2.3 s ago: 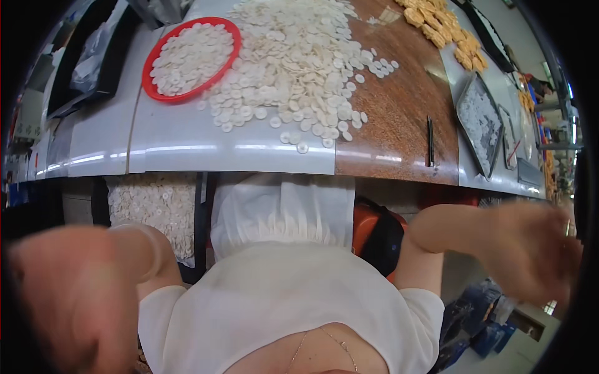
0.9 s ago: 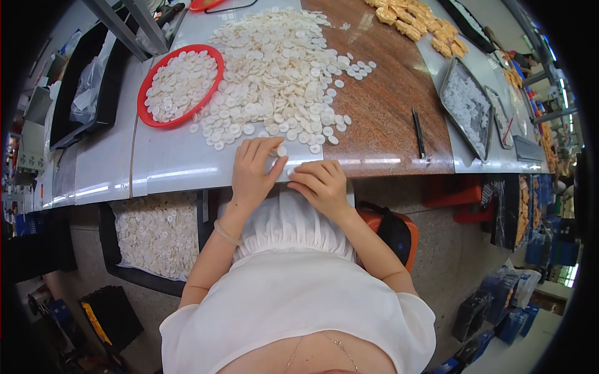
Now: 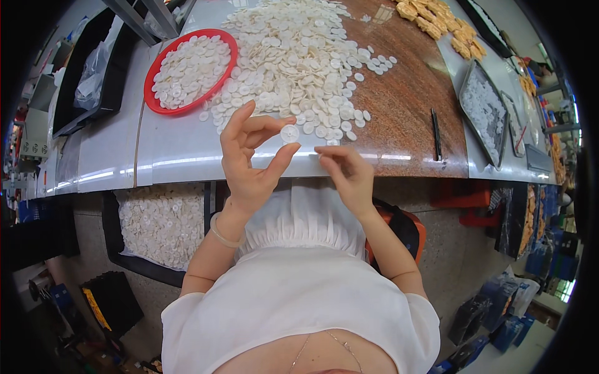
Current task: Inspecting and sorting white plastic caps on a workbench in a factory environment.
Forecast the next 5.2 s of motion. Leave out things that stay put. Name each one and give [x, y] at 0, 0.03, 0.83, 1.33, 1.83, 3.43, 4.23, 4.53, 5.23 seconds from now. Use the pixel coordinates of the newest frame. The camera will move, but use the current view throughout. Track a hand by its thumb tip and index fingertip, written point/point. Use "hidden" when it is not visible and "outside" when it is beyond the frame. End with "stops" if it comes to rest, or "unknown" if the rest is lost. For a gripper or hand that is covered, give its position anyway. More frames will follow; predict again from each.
white plastic cap: [290, 134] [291, 134] [304, 156] [310, 166] hidden hidden hidden hidden hidden
white plastic cap: hidden hidden [317, 165] [307, 156] hidden [239, 144] hidden hidden hidden
white plastic cap: hidden hidden hidden hidden hidden hidden [327, 137] [308, 143] [261, 131]
left hand: [296, 147]/[254, 101] [297, 147]/[255, 102] [298, 155]/[328, 171] [297, 155]/[316, 154] [300, 165]/[289, 190] [213, 156]/[265, 140] [178, 87]/[179, 79] [276, 132]/[294, 142] [239, 123]/[267, 125]
right hand: [324, 164]/[321, 153] [325, 160]/[322, 149] [309, 181]/[320, 156] [353, 158]/[364, 145] [346, 149]/[350, 142] [322, 129]/[321, 124] [323, 150]/[329, 132] [304, 157]/[311, 134] [309, 158]/[307, 146]

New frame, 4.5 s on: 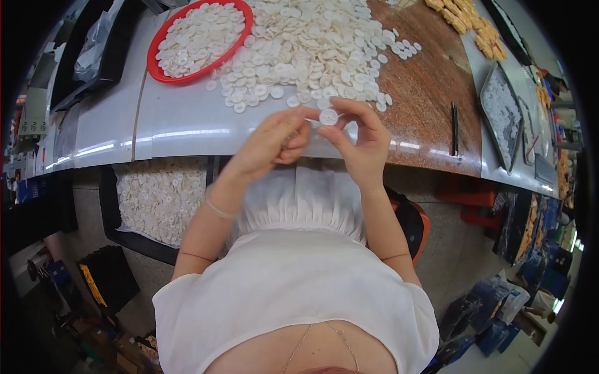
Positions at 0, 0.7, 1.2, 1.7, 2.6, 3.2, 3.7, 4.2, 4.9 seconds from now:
white plastic cap: [328, 117] [280, 98] hidden hidden hidden hidden hidden hidden hidden
white plastic cap: [306, 118] [306, 118] [314, 133] [323, 149] hidden hidden hidden hidden hidden
white plastic cap: [325, 105] [325, 105] [325, 105] [322, 115] [314, 137] [300, 142] [297, 139] hidden hidden
white plastic cap: hidden hidden hidden hidden [346, 124] [325, 138] [318, 129] hidden hidden
white plastic cap: hidden hidden hidden hidden [350, 110] [350, 110] [348, 112] [340, 133] [327, 130]
handful of white plastic caps: hidden hidden hidden hidden hidden hidden hidden [311, 158] [306, 143]
left hand: [296, 101]/[313, 114] [257, 87]/[286, 92] [278, 109]/[282, 95] [313, 134]/[338, 155] [299, 125]/[332, 146] [324, 147]/[327, 132] [315, 137]/[321, 128] [323, 124]/[338, 134] [317, 137]/[330, 119]
right hand: [322, 131]/[334, 107] [327, 133]/[326, 120] [309, 162]/[309, 148] [337, 141]/[343, 125] [346, 133]/[354, 127] [343, 143]/[356, 117] [348, 118]/[350, 107] [336, 137]/[364, 105] [331, 294]/[354, 308]

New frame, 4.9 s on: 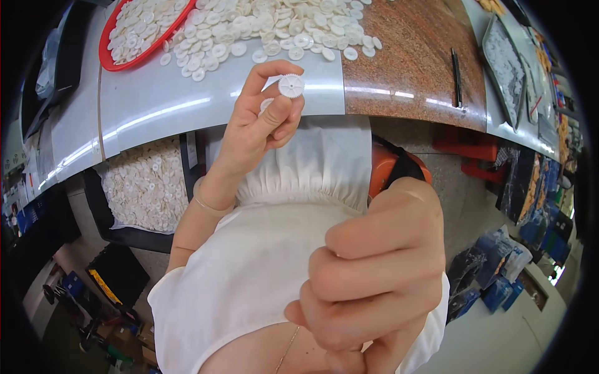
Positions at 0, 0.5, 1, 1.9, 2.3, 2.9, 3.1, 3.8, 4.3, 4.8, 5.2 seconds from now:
white plastic cap: [291, 86] [274, 73] hidden hidden hidden hidden hidden hidden hidden hidden hidden
white plastic cap: [350, 53] [350, 53] [321, 59] [267, 74] [276, 93] [272, 81] hidden hidden hidden hidden hidden
white plastic cap: hidden hidden hidden [346, 50] [346, 50] [346, 50] [346, 50] [317, 106] [275, 93] [274, 100] hidden
white plastic cap: hidden hidden hidden hidden hidden hidden hidden [309, 48] [291, 54] [294, 83] [274, 92]
handful of white plastic caps: [268, 107] hidden hidden hidden hidden [267, 118] [273, 115] [288, 142] [259, 135] [269, 127] [268, 128]
left hand: [279, 97]/[295, 71] [257, 73]/[284, 57] [196, 57]/[240, 63] [244, 81]/[292, 69] [252, 109]/[298, 89] [253, 81]/[289, 86] [263, 78]/[293, 93] [297, 97]/[314, 106] [253, 82]/[296, 98] [259, 81]/[295, 95] [251, 80]/[295, 101]
right hand: [305, 318]/[337, 328] [271, 353]/[342, 328] [320, 65]/[333, 58] outside/[455, 350] outside/[430, 368] [536, 185]/[499, 179] [366, 51]/[368, 42] [319, 109]/[323, 102] [294, 65]/[295, 52] [298, 77]/[293, 70] [287, 65]/[275, 56]

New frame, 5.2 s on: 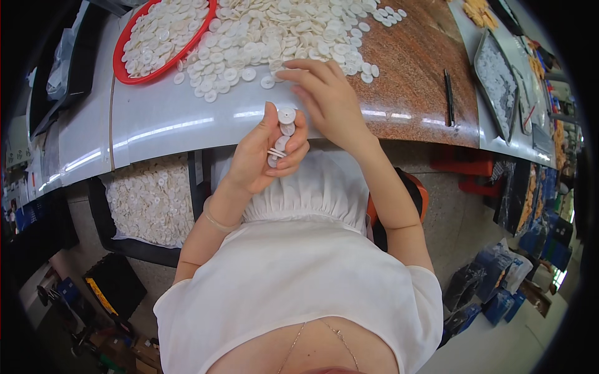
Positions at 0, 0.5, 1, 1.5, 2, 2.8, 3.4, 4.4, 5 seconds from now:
white plastic cap: [286, 115] [273, 120] hidden hidden hidden hidden hidden hidden hidden
white plastic cap: hidden [298, 79] [289, 107] [286, 113] [280, 122] hidden hidden hidden hidden
white plastic cap: hidden hidden hidden [312, 85] [308, 83] [289, 107] [256, 80] hidden hidden
white plastic cap: hidden hidden hidden hidden hidden hidden [321, 75] [294, 107] [296, 113]
handful of white plastic caps: [279, 148] [273, 143] [277, 144] [273, 145] [271, 145] [272, 148] [238, 106] [274, 148] [275, 128]
left hand: [265, 102]/[304, 125] [261, 104]/[285, 122] [263, 97]/[294, 126] [270, 101]/[299, 126] [261, 101]/[291, 123] [282, 108]/[308, 107] [255, 86]/[264, 72] [279, 99]/[309, 117] [307, 126]/[290, 107]
right hand: [298, 90]/[286, 80] [305, 91]/[310, 84] [298, 107]/[316, 92] [316, 89]/[323, 75] [315, 90]/[318, 81] [315, 94]/[315, 79] [318, 83]/[322, 69] [303, 102]/[306, 80] [346, 78]/[351, 68]

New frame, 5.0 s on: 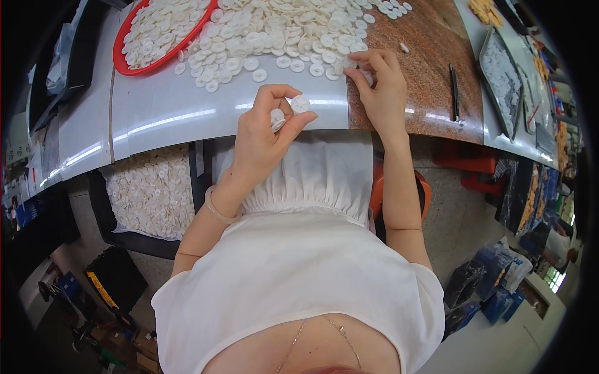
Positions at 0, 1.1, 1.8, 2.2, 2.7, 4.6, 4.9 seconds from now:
white plastic cap: hidden [356, 71] [262, 117] [259, 114] hidden hidden hidden
white plastic cap: hidden hidden hidden [300, 79] [300, 79] [291, 98] hidden
left hand: [310, 117]/[293, 97] [124, 171]/[115, 172] [276, 132]/[260, 108] [271, 128]/[253, 105] [267, 109]/[284, 112] [277, 93]/[308, 103] [305, 105]/[315, 104]
right hand: [350, 70]/[355, 60] [360, 74]/[359, 66] [282, 91]/[275, 70] [294, 134]/[289, 112] [301, 103]/[303, 85] [350, 89]/[351, 79] [356, 84]/[362, 68]

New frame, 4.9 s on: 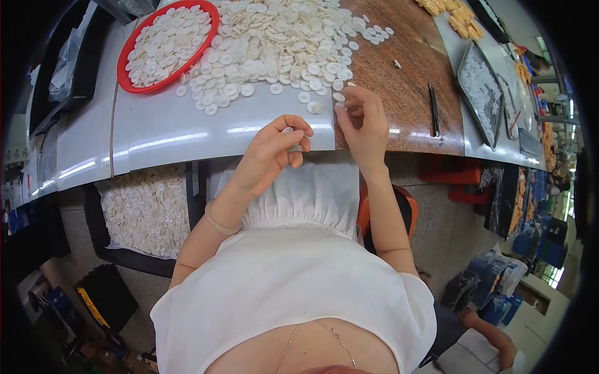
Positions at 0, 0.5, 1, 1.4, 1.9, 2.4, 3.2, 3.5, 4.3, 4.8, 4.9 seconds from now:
white plastic cap: [340, 106] [316, 131] [304, 133] [296, 128] hidden hidden hidden hidden hidden hidden hidden
white plastic cap: [339, 96] [339, 96] [339, 96] [340, 94] [296, 117] [275, 109] hidden hidden hidden hidden hidden
white plastic cap: [314, 108] [314, 108] [314, 108] [314, 108] [314, 108] [313, 107] [288, 121] [281, 124] hidden hidden hidden
white plastic cap: [304, 96] [304, 96] [304, 96] [304, 96] [304, 96] [304, 96] [304, 96] [304, 96] [308, 144] [300, 140] [297, 139]
left hand: [297, 128]/[306, 128] [319, 145]/[317, 119] [312, 146]/[308, 122] [305, 141]/[301, 118] [291, 127]/[302, 120] [263, 112]/[277, 111] [274, 108]/[301, 127] [266, 113]/[298, 129] [286, 124]/[289, 132] [309, 152]/[310, 131] [309, 152]/[308, 131]
right hand: [342, 108]/[348, 93] [326, 128]/[328, 112] [336, 110]/[341, 100] [343, 100]/[346, 94] [314, 129]/[317, 130] [313, 112]/[315, 103] [288, 132]/[314, 89] [309, 117]/[313, 100] [309, 156]/[315, 149] [311, 140]/[322, 124] [311, 137]/[320, 123]

